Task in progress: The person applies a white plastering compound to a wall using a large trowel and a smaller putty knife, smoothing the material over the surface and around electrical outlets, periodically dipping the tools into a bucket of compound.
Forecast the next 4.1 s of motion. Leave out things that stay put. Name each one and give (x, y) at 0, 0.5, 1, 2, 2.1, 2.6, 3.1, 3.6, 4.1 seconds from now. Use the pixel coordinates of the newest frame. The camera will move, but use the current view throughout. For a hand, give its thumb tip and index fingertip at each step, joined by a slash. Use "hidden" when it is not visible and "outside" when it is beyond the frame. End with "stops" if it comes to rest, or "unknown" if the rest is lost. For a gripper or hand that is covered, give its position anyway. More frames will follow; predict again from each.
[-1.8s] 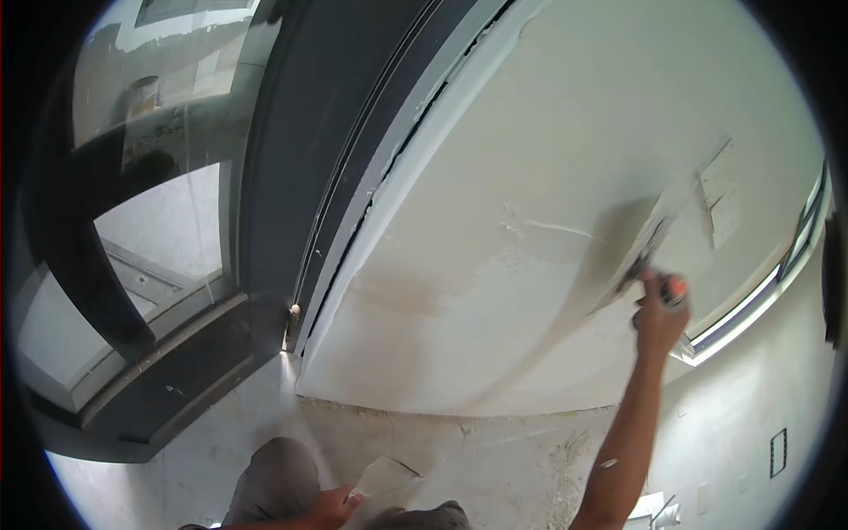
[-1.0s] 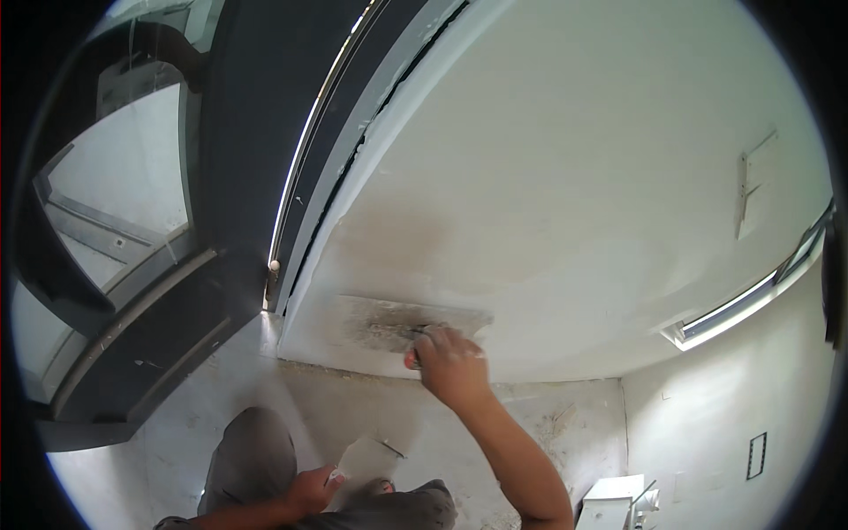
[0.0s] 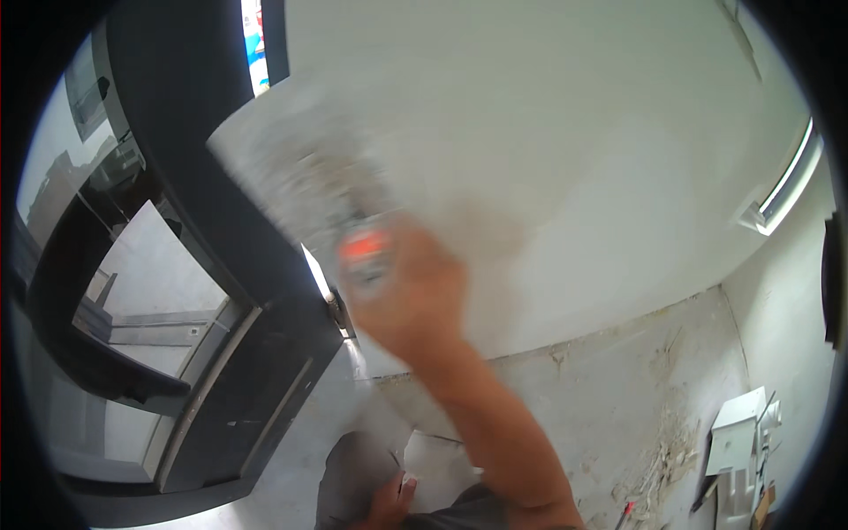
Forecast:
large rectangular trowel with black and orange handle: (325, 199) (286, 255) (412, 265) (744, 271) (690, 333) (518, 358) hidden hidden hidden
plaster-covered putty knife: (427, 460) (410, 477) (398, 458) (381, 422) (390, 424) (431, 398) (409, 368) (364, 372) (381, 369)
left hand: (411, 477)/(410, 479) (397, 486)/(395, 491) (401, 489)/(394, 484) (351, 458)/(373, 475) (355, 456)/(379, 475) (366, 456)/(405, 451) (372, 430)/(388, 439) (323, 432)/(356, 447) (344, 431)/(382, 428)
right hand: (347, 246)/(377, 223) (308, 297)/(315, 285) (414, 285)/(430, 267) (774, 239)/(747, 192) (704, 282)/(682, 245) (538, 370)/(543, 360) unknown

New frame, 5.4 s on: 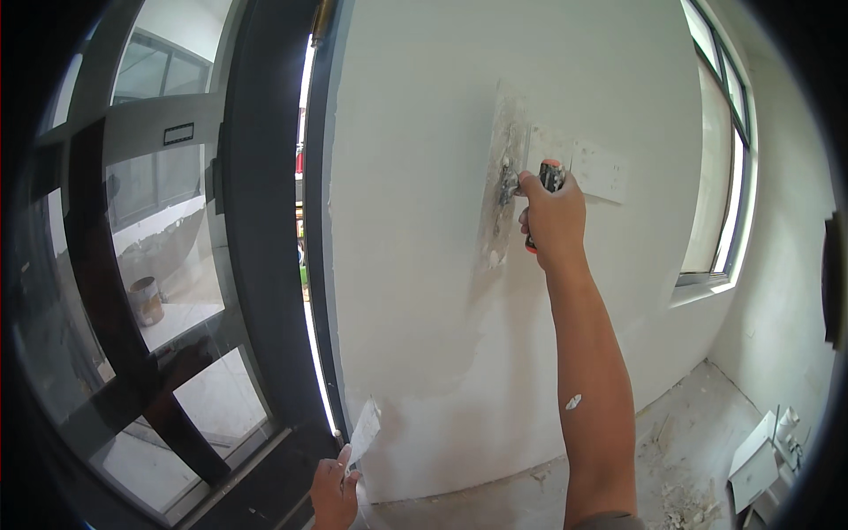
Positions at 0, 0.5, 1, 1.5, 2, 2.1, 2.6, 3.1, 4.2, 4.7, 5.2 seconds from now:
large rectangular trowel with black and orange handle: (506, 183) (433, 179) (501, 169) (499, 174) (447, 175) (487, 165) (477, 186) (512, 188) (482, 159) (460, 189) (486, 191)
plaster-covered putty knife: (363, 433) (367, 433) (373, 441) (380, 449) (382, 447) (387, 455) (396, 457) (406, 463) (397, 468) (400, 473) (417, 474)
left hand: (354, 471)/(344, 448) (361, 469)/(351, 446) (361, 478)/(351, 462) (364, 489)/(359, 469) (369, 486)/(360, 468) (374, 490)/(366, 471) (383, 493)/(372, 473) (392, 497)/(389, 474) (389, 501)/(383, 490) (391, 504)/(388, 496) (400, 502)/(400, 499)
right hand: (527, 172)/(537, 174) (451, 160)/(464, 158) (514, 162)/(528, 166) (519, 165)/(535, 164) (466, 162)/(479, 167) (509, 152)/(524, 155) (494, 173)/(515, 168) (529, 170)/(536, 185) (512, 149)/(509, 158) (480, 177)/(494, 177) (502, 179)/(511, 183)

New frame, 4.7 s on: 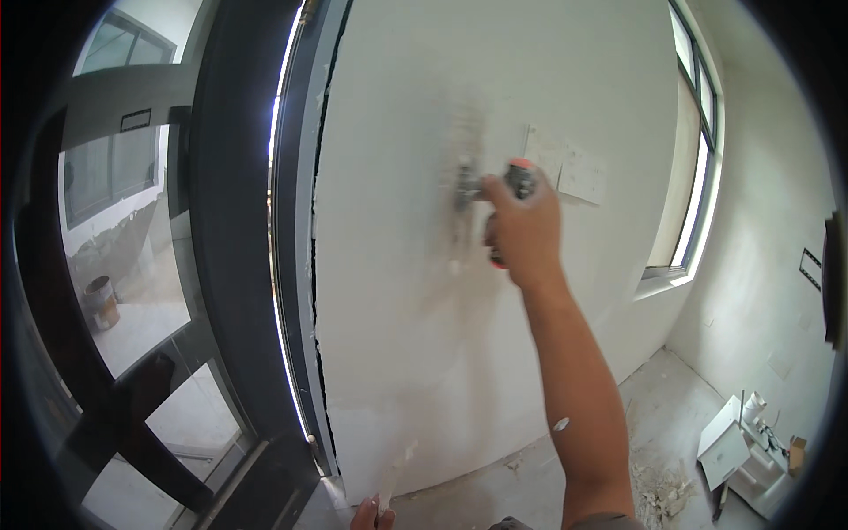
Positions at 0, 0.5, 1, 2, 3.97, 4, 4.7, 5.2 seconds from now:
large rectangular trowel with black and orange handle: (465, 185) (487, 188) (471, 226) (524, 285) (492, 393) (493, 367) (561, 227) (617, 239)
plaster-covered putty knife: (394, 477) (411, 477) (426, 487) (427, 489) (380, 484) (381, 483) (499, 438) (545, 408)
left hand: (389, 510)/(383, 501) (398, 508)/(396, 504) (421, 518)/(411, 512) (424, 512)/(413, 511) (367, 505)/(382, 511) (368, 506)/(383, 511) (490, 460)/(494, 476) (537, 427)/(541, 440)
right hand: (491, 175)/(500, 175) (507, 178)/(513, 182) (494, 215)/(505, 214) (542, 295)/(554, 289) (511, 401)/(516, 390) (521, 382)/(529, 370) (593, 241)/(602, 230) (638, 244)/(642, 234)

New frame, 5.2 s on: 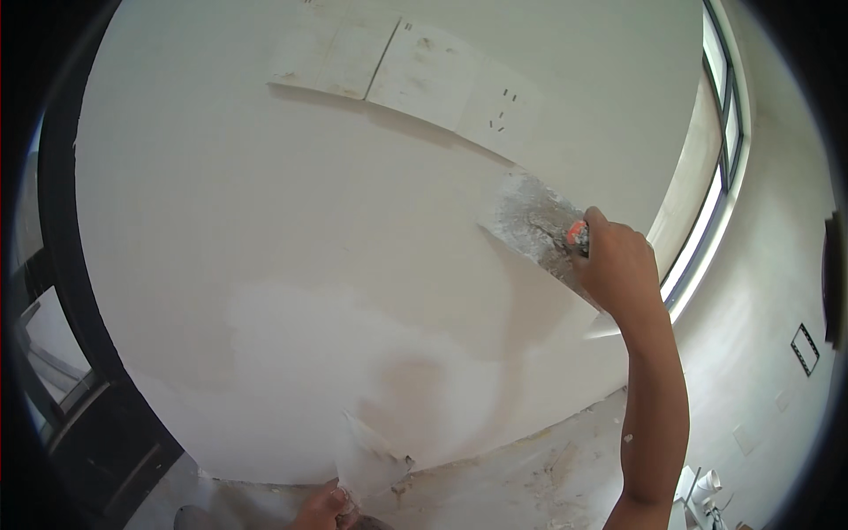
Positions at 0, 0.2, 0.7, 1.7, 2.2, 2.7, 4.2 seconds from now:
large rectangular trowel with black and orange handle: (546, 232) (587, 255) (426, 441) (521, 302) (518, 394) (500, 401) (542, 255)
plaster-covered putty knife: (368, 462) (378, 460) (365, 465) (265, 461) (338, 475) (421, 474) (323, 462)
left hand: (334, 487)/(357, 500) (345, 492)/(366, 499) (327, 491)/(345, 503) (261, 489)/(273, 496) (317, 494)/(323, 505) (396, 492)/(392, 498) (306, 493)/(315, 496)
right hand: (584, 249)/(595, 233) (614, 274)/(628, 265) (439, 454)/(441, 446) (554, 299)/(523, 296) (504, 404)/(509, 393) (501, 408)/(493, 404) (575, 237)/(552, 234)

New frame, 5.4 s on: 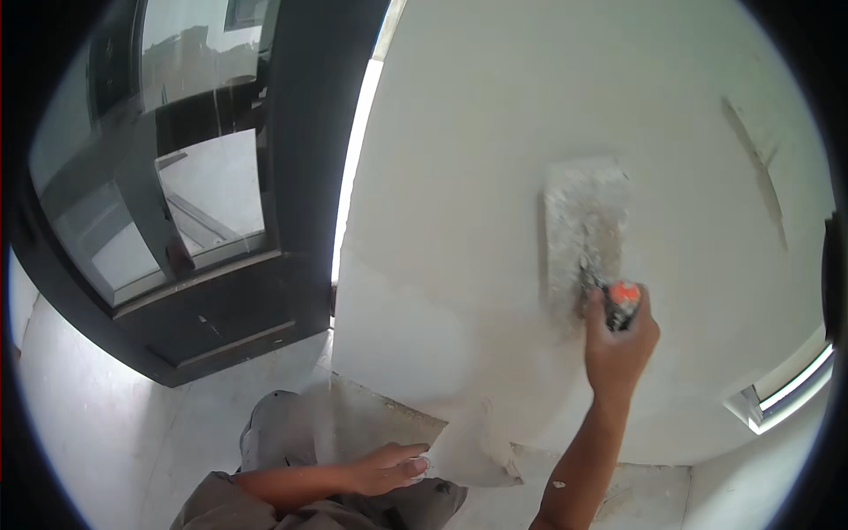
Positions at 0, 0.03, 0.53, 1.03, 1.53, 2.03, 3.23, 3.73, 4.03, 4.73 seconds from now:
large rectangular trowel with black and orange handle: (586, 249) (569, 237) (365, 307) outside outside hidden hidden hidden outside outside
plaster-covered putty knife: (470, 450) (465, 452) (338, 450) (371, 495) outside outside outside outside outside (330, 434)
left hand: (425, 454)/(425, 461) (421, 456)/(419, 462) (297, 452)/(323, 449) (331, 475)/(342, 491) outside outside outside outside outside (299, 435)/(307, 427)
right hand: (609, 290)/(620, 294) (582, 280)/(598, 281) (376, 335)/(383, 322) (479, 528)/(486, 503) outside unknown

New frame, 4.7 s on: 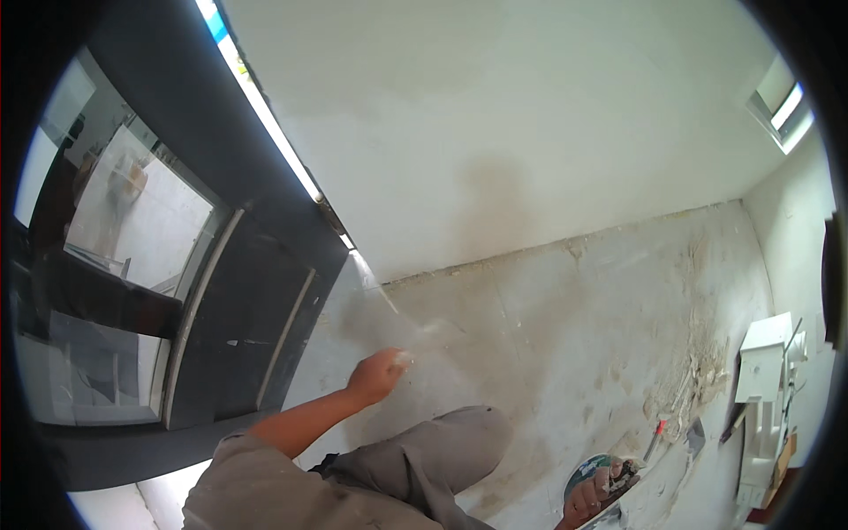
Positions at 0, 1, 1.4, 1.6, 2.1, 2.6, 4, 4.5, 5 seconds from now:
large rectangular trowel with black and orange handle: (636, 493) (541, 321) (619, 278) (668, 290) (702, 315) hidden (712, 295) stops
plaster-covered putty knife: (427, 337) (414, 267) (537, 179) (570, 187) (591, 175) (621, 113) (567, 138) (499, 218) (472, 213)
left hand: (401, 361)/(402, 348) (389, 227)/(380, 221) (526, 218)/(516, 208) (564, 212)/(558, 198) (593, 209)/(584, 200) (619, 167)/(613, 165) (566, 189)/(544, 187) (505, 242)/(493, 238) (471, 235)/(456, 232)
right hand: (640, 477)/(624, 476) (553, 300)/(536, 297) (625, 267)/(612, 260) (673, 280)/(662, 271) (704, 309)/(695, 300) unknown

